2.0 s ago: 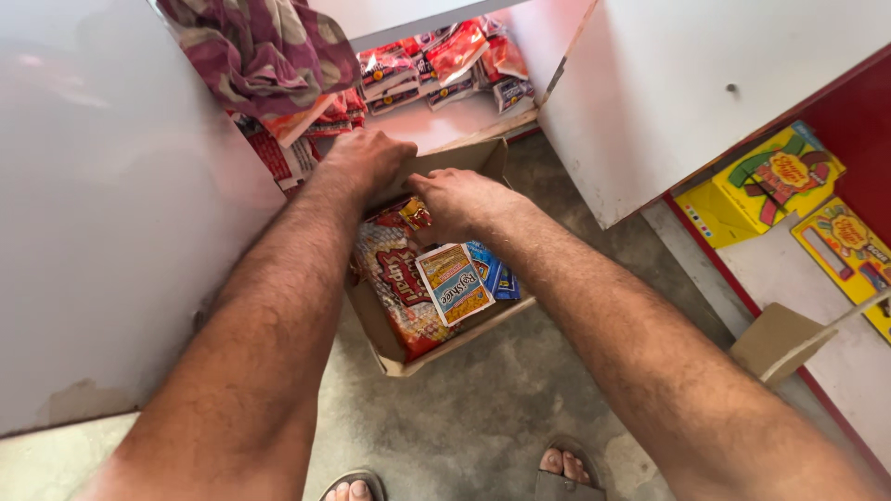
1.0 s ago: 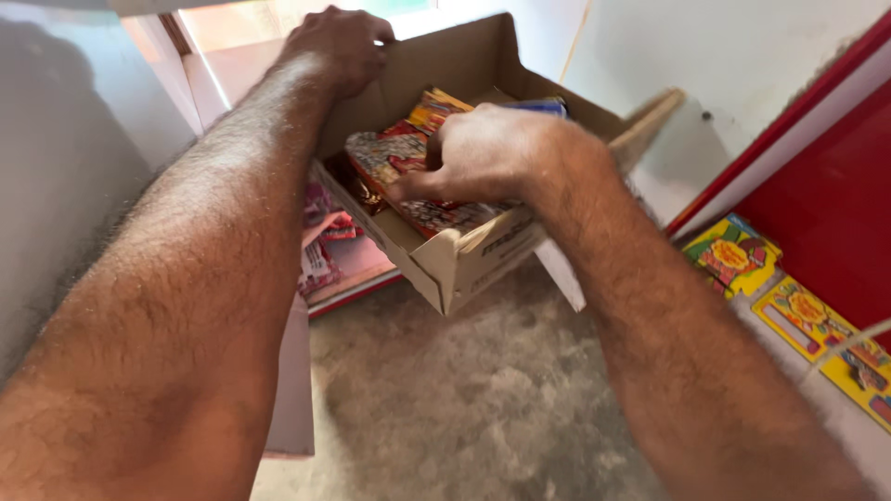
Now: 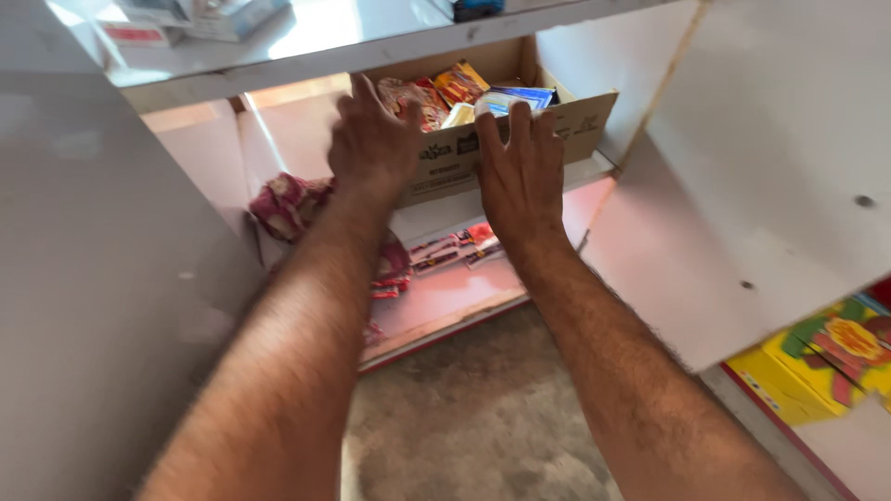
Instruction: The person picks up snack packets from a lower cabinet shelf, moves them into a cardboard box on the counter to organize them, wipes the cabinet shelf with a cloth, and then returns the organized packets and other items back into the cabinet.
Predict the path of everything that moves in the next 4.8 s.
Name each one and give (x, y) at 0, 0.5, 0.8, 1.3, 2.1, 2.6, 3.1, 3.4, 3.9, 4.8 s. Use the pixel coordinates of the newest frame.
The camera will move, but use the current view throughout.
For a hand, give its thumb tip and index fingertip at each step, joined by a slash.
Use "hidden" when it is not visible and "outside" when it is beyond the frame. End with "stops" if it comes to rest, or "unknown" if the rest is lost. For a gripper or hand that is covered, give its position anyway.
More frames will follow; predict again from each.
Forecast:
brown Maaza cardboard box of snacks: (480, 128) (457, 104) (457, 100) (452, 105) stops
pink patterned cloth: (295, 212) (295, 212) (295, 212) (274, 221) (362, 205) (332, 209) (336, 207) (343, 216) (381, 227) (73, 115)
red cabinet door with metal handle: (104, 278) (104, 278) (104, 278) (104, 278) (104, 278) (104, 278) (104, 278) (104, 278) (104, 278) outside
left hand: (413, 97)/(360, 78) (411, 134)/(375, 82) (377, 127)/(382, 83) (363, 212)/(327, 150) (387, 204)/(349, 181) (377, 230)/(358, 210) (381, 212)/(367, 218) (389, 209)/(358, 207) (412, 224)/(384, 219) outside
right hand: (484, 156)/(484, 112) (454, 178)/(466, 124) (451, 176)/(448, 131) (428, 222)/(429, 191) (415, 204)/(414, 172) (405, 253)/(393, 205) (400, 264)/(393, 196) (389, 256)/(386, 190) (410, 251)/(419, 215) (369, 184)/(367, 165)

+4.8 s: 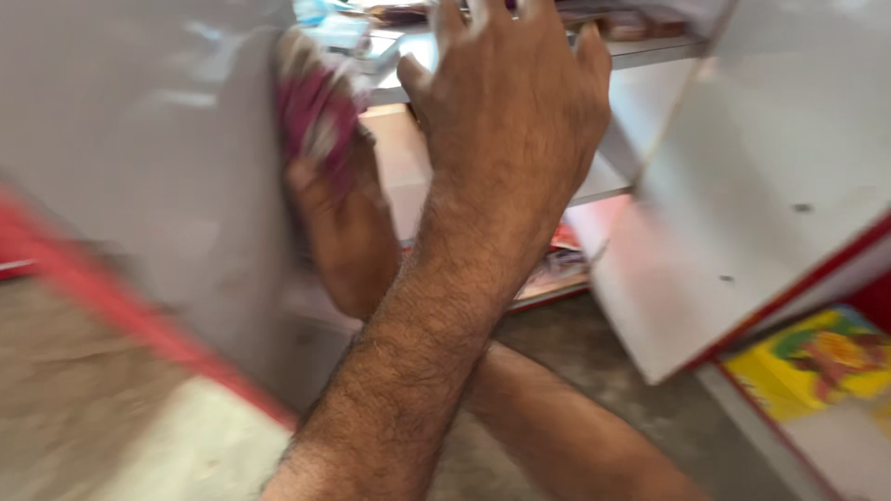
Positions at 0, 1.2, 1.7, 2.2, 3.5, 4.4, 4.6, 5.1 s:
pink patterned cloth: (317, 109) (832, 42) outside (829, 142) (860, 129) (527, 206) (561, 85) (545, 231)
red cabinet door with metal handle: (167, 167) (346, 302) (346, 302) (346, 302) (346, 302) (346, 302) (396, 143) (398, 146)
red cabinet door with metal handle: (759, 174) (762, 186) (782, 153) (793, 139) (796, 133) (841, 150) stops
left hand: (592, 40)/(534, 18) (683, 198)/(668, 171) (727, 228)/(711, 200) (705, 237)/(686, 195) (710, 233)/(705, 192) (649, 219)/(661, 203) (645, 193)/(650, 178) (716, 199)/(737, 178)
right hand: (433, 177)/(431, 164) (763, 118)/(818, 51) outside outside (869, 154)/outside (567, 240)/(564, 218) (527, 178)/(527, 158) (455, 176)/(445, 171)

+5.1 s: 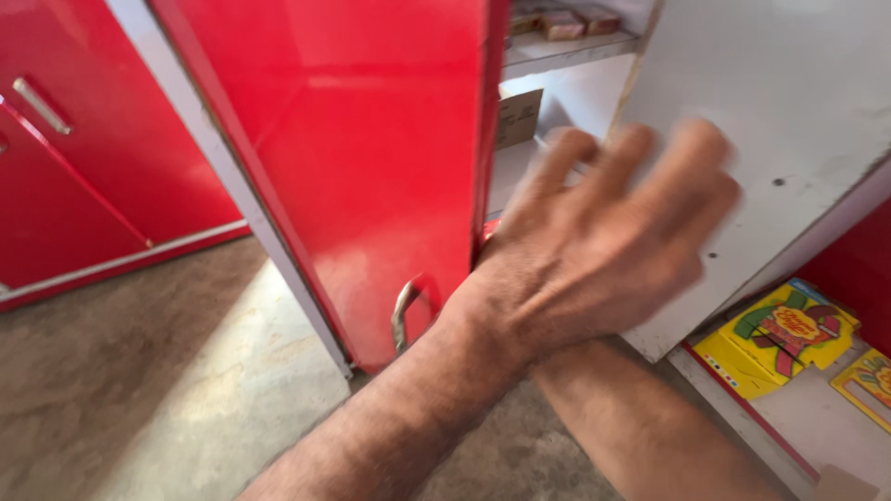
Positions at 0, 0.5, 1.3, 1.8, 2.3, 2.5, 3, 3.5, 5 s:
pink patterned cloth: (519, 231) (517, 352) (658, 146) (602, 297) (636, 331) (632, 272) (692, 227) (675, 261) (487, 221)
red cabinet door with metal handle: (355, 160) (353, 162) (396, 205) (396, 205) (396, 205) (396, 205) (396, 205) (396, 205) (348, 151)
red cabinet door with metal handle: (759, 132) (759, 132) (715, 185) (696, 188) (703, 187) (698, 192) (708, 187) (700, 195) (553, 116)
left hand: (668, 199)/(686, 177) (672, 169)/(687, 139) (536, 239)/(545, 198) (548, 295)/(555, 263) (558, 302)/(567, 270) (569, 295)/(582, 268) (604, 301)/(617, 261) (629, 267)/(631, 239) (480, 181)/(463, 149)
right hand: (418, 185)/(409, 180) (489, 299)/(486, 305) (636, 188)/(629, 159) (596, 315)/(592, 307) (637, 341)/(634, 334) (637, 291)/(634, 280) (672, 250)/(713, 217) (655, 280)/(680, 262) (498, 221)/(497, 174)

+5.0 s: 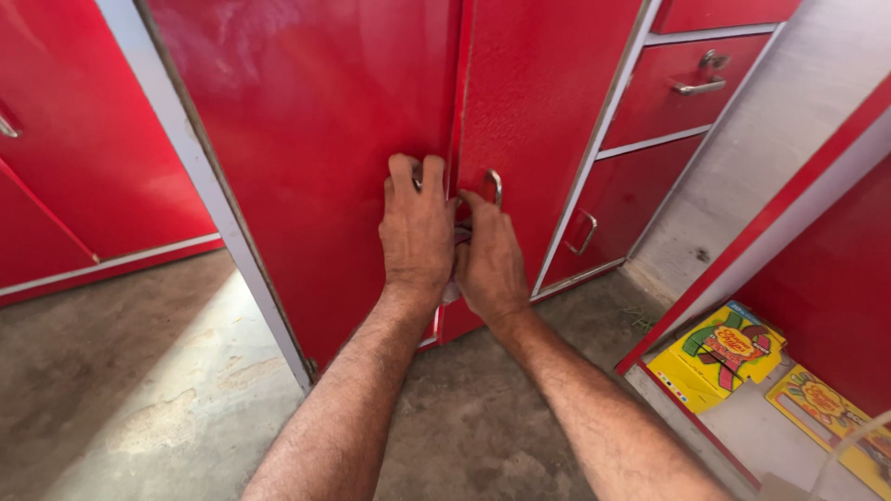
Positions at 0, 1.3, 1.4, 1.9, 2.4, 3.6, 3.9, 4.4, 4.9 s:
pink patterned cloth: (458, 239) (474, 237) (481, 239) (470, 221) (467, 205) (473, 249) (471, 240) (463, 232) (464, 63)
red cabinet door with metal handle: (327, 167) (332, 181) (335, 178) (342, 166) (328, 159) (331, 157) (331, 146) (323, 155) (319, 105)
red cabinet door with metal handle: (529, 139) (525, 141) (529, 142) (523, 144) (527, 141) (539, 136) (538, 127) (528, 149) (437, 245)
left hand: (452, 201)/(437, 170) (463, 207)/(460, 142) (466, 214)/(468, 152) (459, 200)/(464, 142) (454, 199)/(458, 140) (451, 214)/(465, 151) (448, 209)/(458, 141) (445, 197)/(447, 128) (453, 100)/(428, 31)
right hand: (469, 240)/(468, 195) (460, 230)/(498, 173) (456, 238)/(498, 180) (444, 228)/(486, 167) (471, 205)/(482, 160) (468, 195)/(491, 207) (461, 192)/(491, 199) (457, 193)/(489, 181) (480, 80)/(479, 73)

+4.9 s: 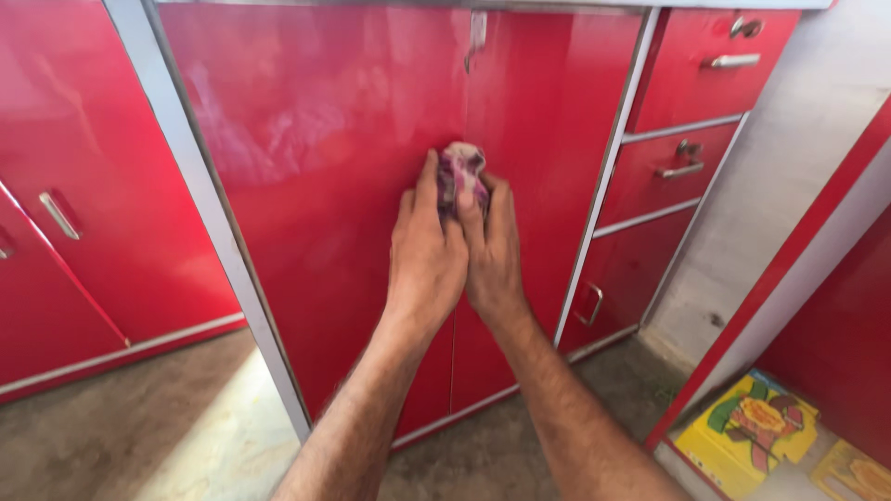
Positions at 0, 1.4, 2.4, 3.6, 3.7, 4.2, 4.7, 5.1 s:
pink patterned cloth: (462, 175) (500, 184) (614, 285) (753, 382) (755, 386) (752, 414) stops
left hand: (454, 207)/(431, 153) (502, 213)/(495, 165) (634, 280)/(617, 270) (753, 415)/(748, 385) (748, 409)/(746, 386) (766, 319)/(752, 298) (660, 25)/(656, 39) outside
right hand: (476, 189)/(476, 179) (511, 190)/(519, 153) (630, 278)/(617, 292) (766, 389)/(813, 387) (761, 398)/(810, 393) (802, 346)/(827, 338) (635, 142)/(613, 148) outside

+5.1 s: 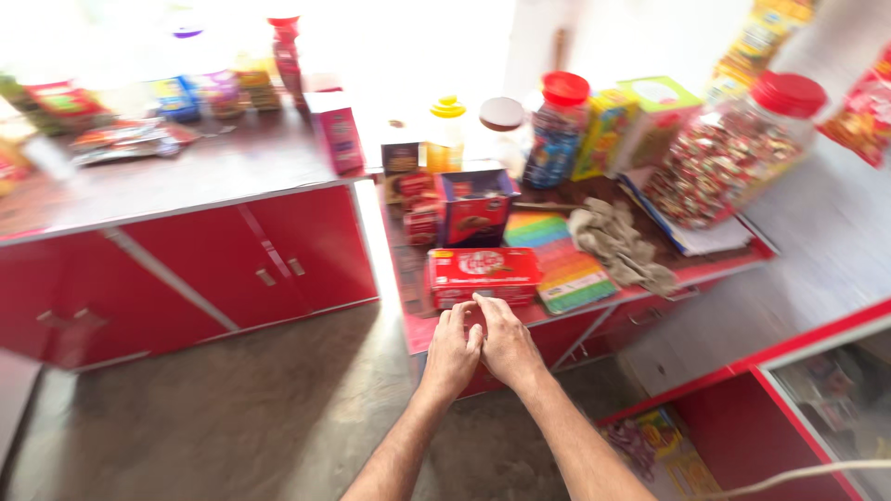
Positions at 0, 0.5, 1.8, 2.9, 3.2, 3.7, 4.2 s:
bunch of red and purple snack packets: (150, 139) (150, 139) (150, 139) (156, 127) (166, 140) (167, 147) (149, 133)
left hand: (478, 327)/(473, 305) (367, 327)/(360, 304) (121, 201)/(114, 188) (151, 127)/(129, 118) (165, 136)/(146, 143) (159, 152)/(148, 144) (151, 137)/(152, 132)
right hand: (480, 329)/(477, 295) (372, 331)/(362, 294) (135, 203)/(114, 177) (162, 143)/(175, 130) (180, 146)/(188, 140) (170, 152)/(183, 139) (133, 108)/(163, 122)

